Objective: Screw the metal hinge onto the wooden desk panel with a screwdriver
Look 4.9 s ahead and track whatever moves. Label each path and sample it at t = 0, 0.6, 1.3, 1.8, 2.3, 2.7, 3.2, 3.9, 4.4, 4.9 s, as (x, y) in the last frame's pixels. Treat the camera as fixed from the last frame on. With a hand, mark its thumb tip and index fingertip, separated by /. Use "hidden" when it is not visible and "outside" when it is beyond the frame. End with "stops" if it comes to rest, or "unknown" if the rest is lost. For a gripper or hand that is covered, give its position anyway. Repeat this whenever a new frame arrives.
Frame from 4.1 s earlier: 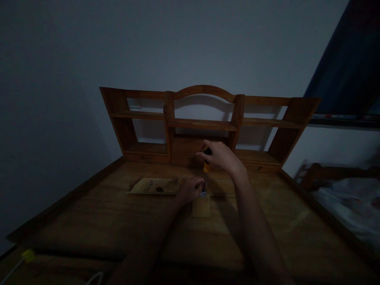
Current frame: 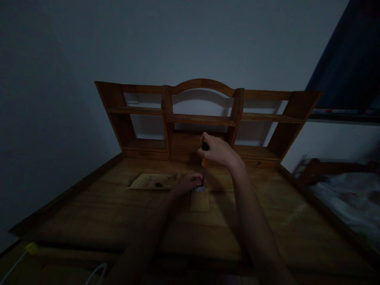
black and orange screwdriver: (204, 162) (205, 163) (205, 162) (206, 161) (205, 162) (206, 162) (206, 160) (204, 157) (221, 142) (224, 143)
right hand: (200, 150)/(203, 144) (202, 148)/(203, 144) (200, 149)/(203, 143) (202, 151)/(205, 143) (202, 152)/(203, 144) (203, 152)/(204, 144) (203, 151)/(203, 143) (204, 148)/(204, 139) (223, 133)/(223, 122) (226, 133)/(227, 121)

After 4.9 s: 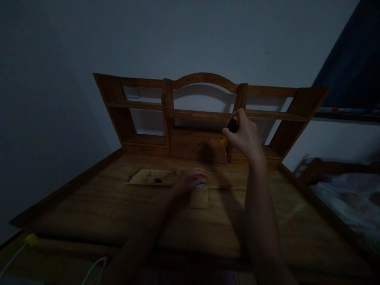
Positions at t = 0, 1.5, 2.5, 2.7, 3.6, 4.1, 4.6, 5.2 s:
black and orange screwdriver: (225, 139) (225, 156) stops
left hand: (205, 181)/(207, 178) (205, 182)/(206, 180) (205, 181)/(207, 176) (205, 182)/(206, 177) (205, 182)/(207, 176) (204, 182)/(206, 173) (204, 182)/(206, 170) (204, 182)/(207, 170)
right hand: (228, 129)/(229, 116) (224, 147)/(225, 141) stops

